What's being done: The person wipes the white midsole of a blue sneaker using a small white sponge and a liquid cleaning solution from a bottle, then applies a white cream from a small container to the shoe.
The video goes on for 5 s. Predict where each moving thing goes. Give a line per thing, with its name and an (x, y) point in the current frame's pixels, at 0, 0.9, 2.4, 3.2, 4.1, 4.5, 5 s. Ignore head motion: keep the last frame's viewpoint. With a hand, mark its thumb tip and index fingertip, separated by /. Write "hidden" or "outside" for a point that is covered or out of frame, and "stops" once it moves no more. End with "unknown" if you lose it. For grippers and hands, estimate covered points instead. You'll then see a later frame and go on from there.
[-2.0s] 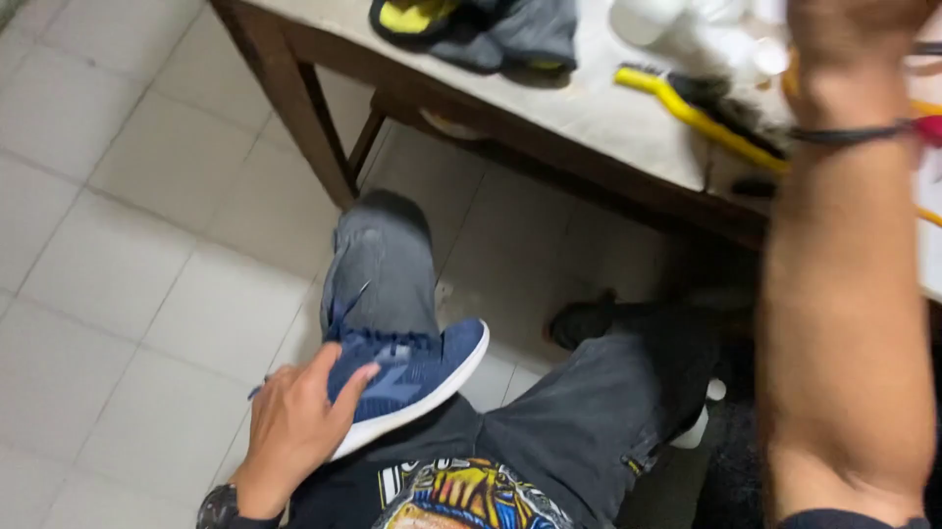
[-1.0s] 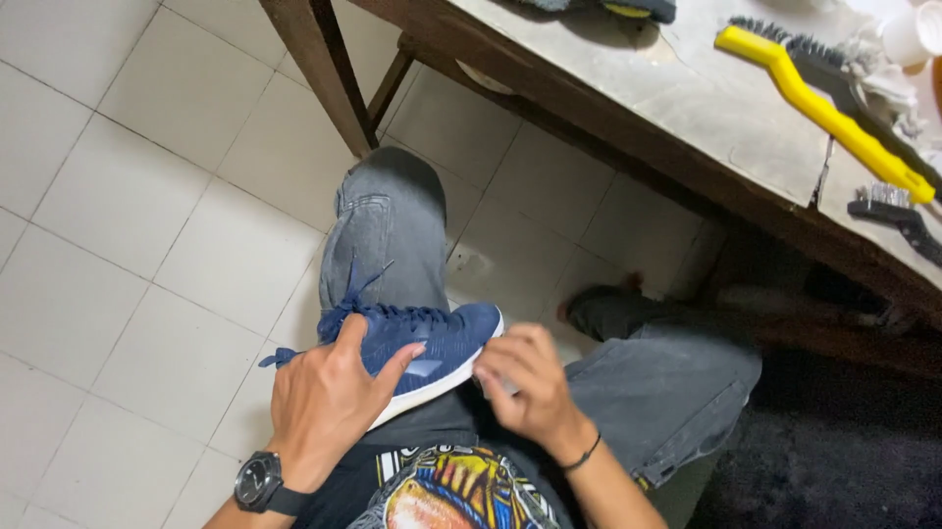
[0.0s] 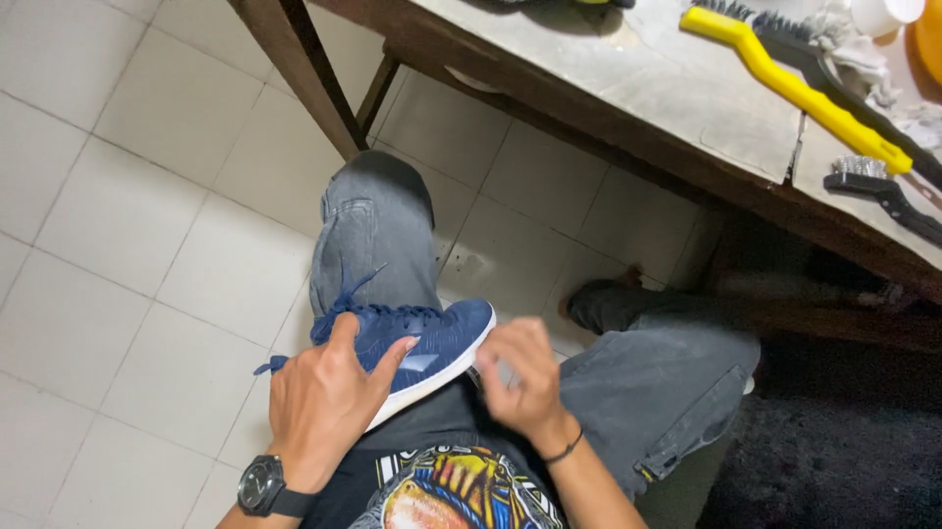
blue sneaker with white midsole: (395, 357) (395, 355) (413, 320) (415, 313) stops
left hand: (408, 346)/(352, 340) (406, 348)/(347, 341) (400, 328)/(364, 324) (409, 315)/(385, 325) stops
right hand: (481, 354)/(480, 360) (493, 330)/(492, 331) (533, 294)/(531, 290) (498, 287)/(494, 291) (479, 342)/(471, 343) (481, 340)/(470, 338) (455, 356)/(451, 355)

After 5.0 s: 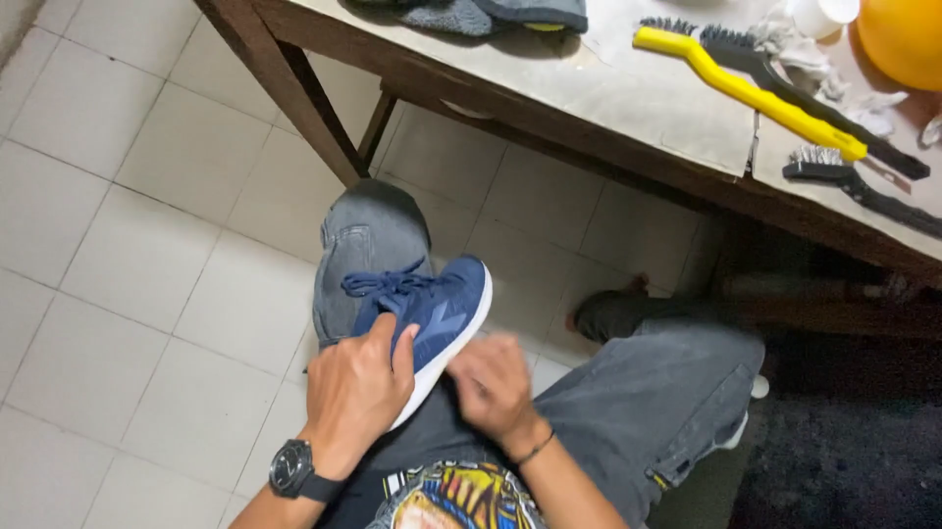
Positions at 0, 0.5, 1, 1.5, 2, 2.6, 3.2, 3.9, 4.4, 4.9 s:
blue sneaker with white midsole: (417, 326) (413, 328) (396, 326) (398, 324) (396, 327) (397, 327) (398, 330) (409, 332) (413, 326) (419, 329)
small white sponge: hidden hidden (542, 348) (476, 390) hidden hidden (515, 330) (489, 319) (493, 301) (497, 286)
left hand: (409, 334)/(388, 345) (405, 335)/(384, 345) (371, 326)/(331, 367) (367, 328)/(332, 365) (364, 325)/(346, 371) (362, 324)/(349, 371) (372, 351)/(350, 386) (399, 363)/(360, 381) (409, 355)/(380, 375) (410, 354)/(376, 383)
right hand: (456, 366)/(452, 365) (477, 339)/(468, 336) (557, 347)/(547, 343) (484, 386)/(477, 387) (437, 409)/(432, 389) (435, 401)/(435, 398) (524, 337)/(504, 314) (495, 329)/(493, 325) (463, 372)/(445, 361) (504, 298)/(497, 296)

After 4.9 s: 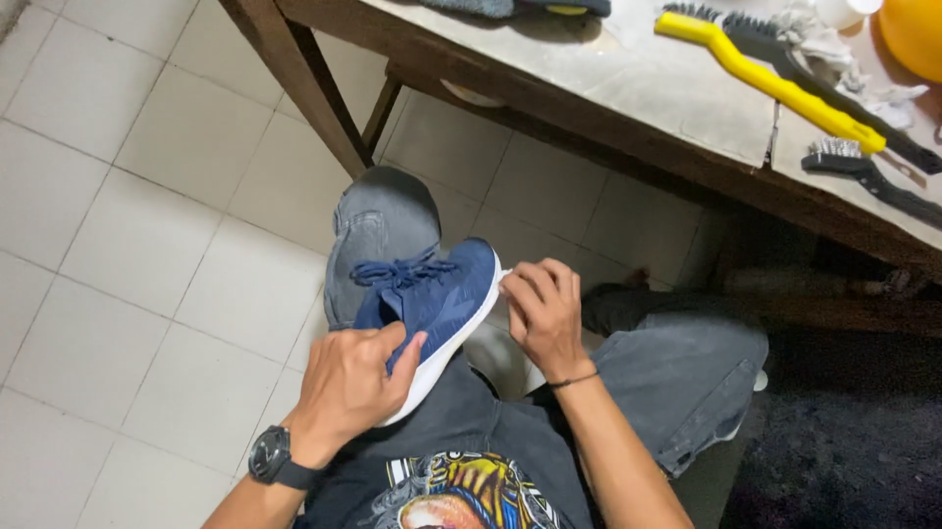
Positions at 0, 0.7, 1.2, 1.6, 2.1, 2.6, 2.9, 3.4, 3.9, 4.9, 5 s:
left hand: (418, 340)/(383, 369) (425, 341)/(393, 368) (434, 342)/(399, 372) stops
right hand: (511, 286)/(505, 285) (497, 328)/(491, 320) (477, 342)/(472, 334) (493, 316)/(495, 312) (465, 361)/(458, 359) (435, 381)/(436, 376) (440, 376)/(440, 373) (485, 327)/(484, 328) (447, 375)/(445, 372) (448, 380)/(447, 375) (465, 354)/(464, 350)

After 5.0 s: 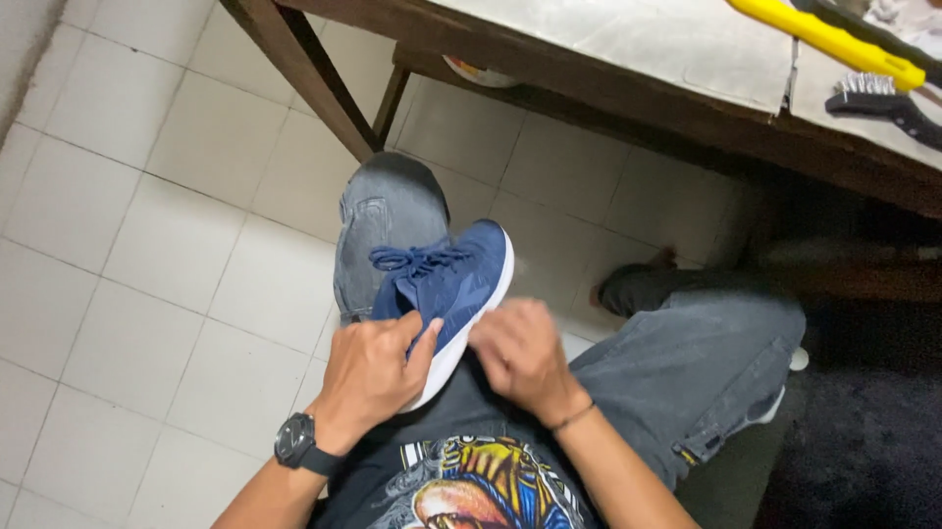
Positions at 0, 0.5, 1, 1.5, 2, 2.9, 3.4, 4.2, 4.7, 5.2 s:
left hand: (438, 323)/(409, 357) (436, 322)/(410, 358) (419, 319)/(404, 361) (426, 326)/(384, 351) (430, 322)/(392, 351) (430, 314)/(408, 344) stops
right hand: (470, 337)/(470, 334) (482, 321)/(481, 324) (427, 374)/(430, 372) (454, 351)/(451, 357) (450, 345)/(449, 349) (420, 397)/(417, 400) (463, 335)/(462, 338) (459, 343)/(459, 344) (441, 383)/(436, 380) (419, 403)/(422, 400)

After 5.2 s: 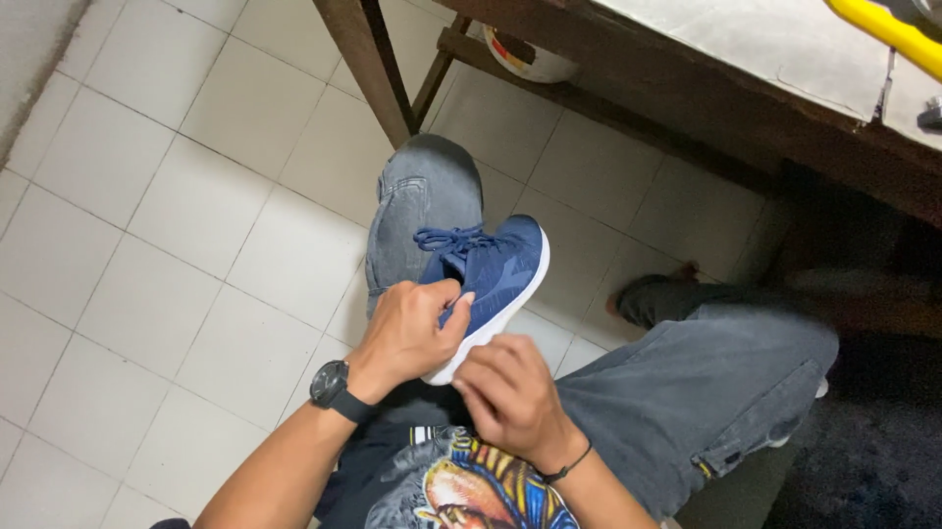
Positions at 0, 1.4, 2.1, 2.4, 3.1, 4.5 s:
blue sneaker with white midsole: (483, 284) (479, 286) (479, 289) (480, 289) (479, 287) (469, 410)
left hand: (466, 299)/(439, 324) (458, 290)/(431, 317) (463, 296)/(435, 324) (466, 299)/(436, 326) (469, 299)/(442, 329) (456, 428)/(451, 385)
right hand: (451, 380)/(454, 378) (503, 317)/(504, 319) (528, 291)/(524, 292) (507, 317)/(507, 318) (527, 296)/(525, 298) (576, 353)/(577, 332)

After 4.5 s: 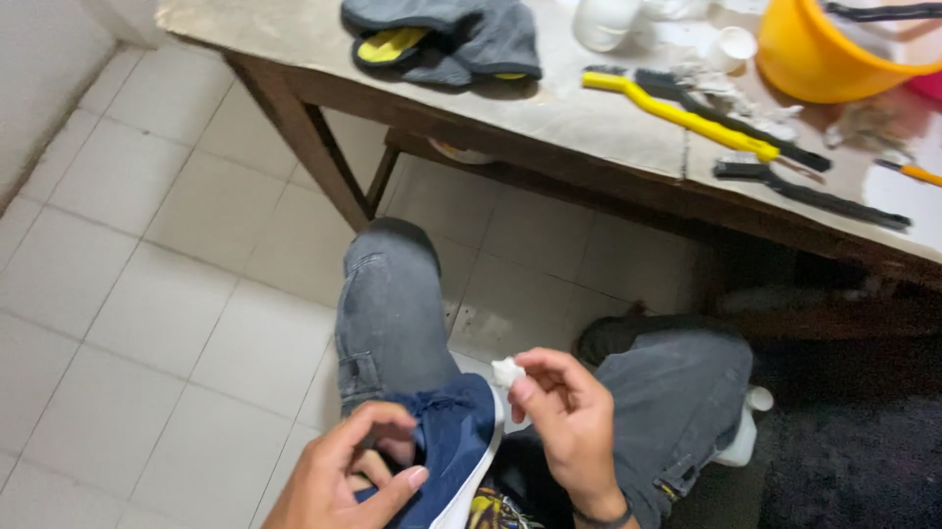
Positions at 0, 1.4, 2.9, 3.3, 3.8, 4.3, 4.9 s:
blue sneaker with white midsole: (434, 453) (444, 460) (451, 432) (374, 417) (355, 371) (422, 396) (413, 393)
small white sponge: (506, 372) (463, 445) outside hidden hidden hidden outside
clear plastic bottle: (606, 21) (606, 21) (606, 21) outside outside outside outside
left hand: (423, 470)/(416, 431) (437, 453)/(432, 466) (402, 433)/(419, 446) (289, 397)/(333, 351) (412, 472)/(315, 293) (472, 475)/(459, 363) (472, 470)/(438, 352)
right hand: (517, 383)/(517, 365) (480, 421)/(478, 399) outside outside outside outside/(753, 36) outside

